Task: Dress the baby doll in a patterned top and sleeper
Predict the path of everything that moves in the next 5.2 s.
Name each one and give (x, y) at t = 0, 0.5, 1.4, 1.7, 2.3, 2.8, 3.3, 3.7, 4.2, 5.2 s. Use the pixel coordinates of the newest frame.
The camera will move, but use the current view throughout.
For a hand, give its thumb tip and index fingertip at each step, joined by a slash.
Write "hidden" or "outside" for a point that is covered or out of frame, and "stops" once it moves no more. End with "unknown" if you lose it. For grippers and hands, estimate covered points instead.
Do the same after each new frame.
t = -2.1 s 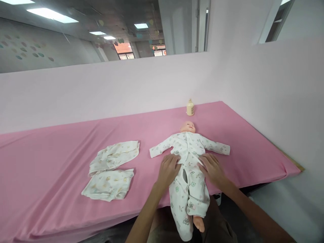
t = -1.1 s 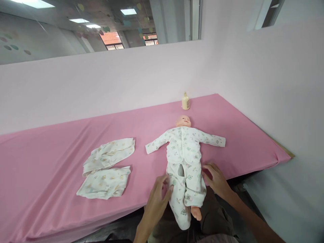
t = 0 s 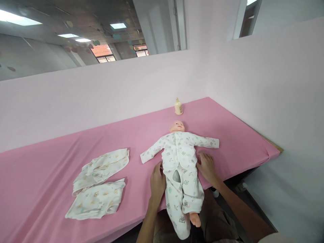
left hand: (164, 169)/(163, 162) (162, 167)/(163, 165) (162, 172)/(165, 170) (165, 168)/(167, 161) (173, 167)/(175, 167) (173, 171)/(178, 169) (171, 143)/(174, 143) (175, 136)/(178, 132) (171, 135)/(173, 134) (175, 140)/(177, 142)
right hand: (197, 159)/(197, 160) (195, 151)/(194, 149) (199, 164)/(198, 167) (195, 163)/(192, 160) unknown

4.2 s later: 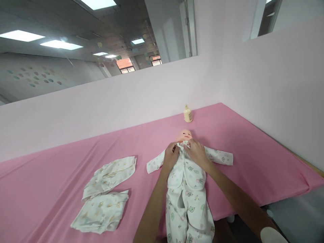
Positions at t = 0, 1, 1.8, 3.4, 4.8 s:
green-patterned white baby top: (187, 165) (187, 167) (186, 157) (199, 155) (206, 156)
left hand: (178, 146)/(181, 145) (182, 153)/(185, 155) (180, 169)/(183, 166) (164, 150)/(163, 152) (151, 162)/(152, 165)
right hand: (185, 145)/(187, 147) (189, 150)/(189, 156) (190, 165)/(188, 165) (176, 156)/(175, 152) (161, 164)/(160, 160)

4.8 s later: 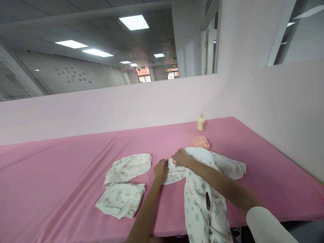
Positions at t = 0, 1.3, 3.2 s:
green-patterned white baby top: (219, 164) (224, 166) (230, 170)
left hand: (166, 161)/(166, 164) (173, 150)/(172, 148) (228, 160)/(226, 156)
right hand: (176, 163)/(175, 160) (247, 166)/(250, 172) (241, 162)/(239, 165)

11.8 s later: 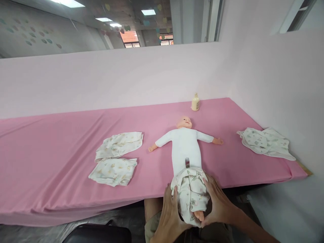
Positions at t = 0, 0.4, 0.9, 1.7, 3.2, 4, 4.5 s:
green-patterned white baby pants: (190, 192) (191, 195) (191, 208) (195, 203) (201, 184) (214, 135) (221, 161)
left hand: (191, 219)/(172, 188) (189, 214)/(174, 186) (186, 210)/(178, 207) (189, 203)/(184, 199) (177, 174)/(170, 176) (195, 96)/(189, 94) (229, 108)/(233, 101)
right hand: (204, 228)/(200, 178) (204, 215)/(207, 181) (202, 212)/(202, 200) (204, 201)/(206, 195) (243, 153)/(235, 161) (249, 90)/(252, 98) (223, 123)/(223, 104)

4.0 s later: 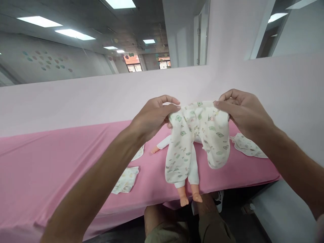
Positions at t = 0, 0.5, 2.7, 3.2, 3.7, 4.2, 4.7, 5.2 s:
green-patterned white baby pants: (197, 134) (204, 152) (226, 130) (231, 129) (231, 129) (231, 129) (231, 129) hidden
yellow-patterned cream baby top: (139, 153) (139, 153) (139, 153) (139, 153) (117, 155) (119, 140) (144, 164) (156, 148)
left hand: (182, 108)/(179, 107) (204, 115)/(207, 110) (168, 165)/(168, 164) (142, 171)/(144, 169) (121, 161)/(121, 153) (118, 132)/(119, 131) (156, 138)/(153, 128) (129, 159)/(131, 147)
right hand: (214, 104)/(218, 108) (202, 125)/(203, 113) (226, 124)/(225, 126) unknown

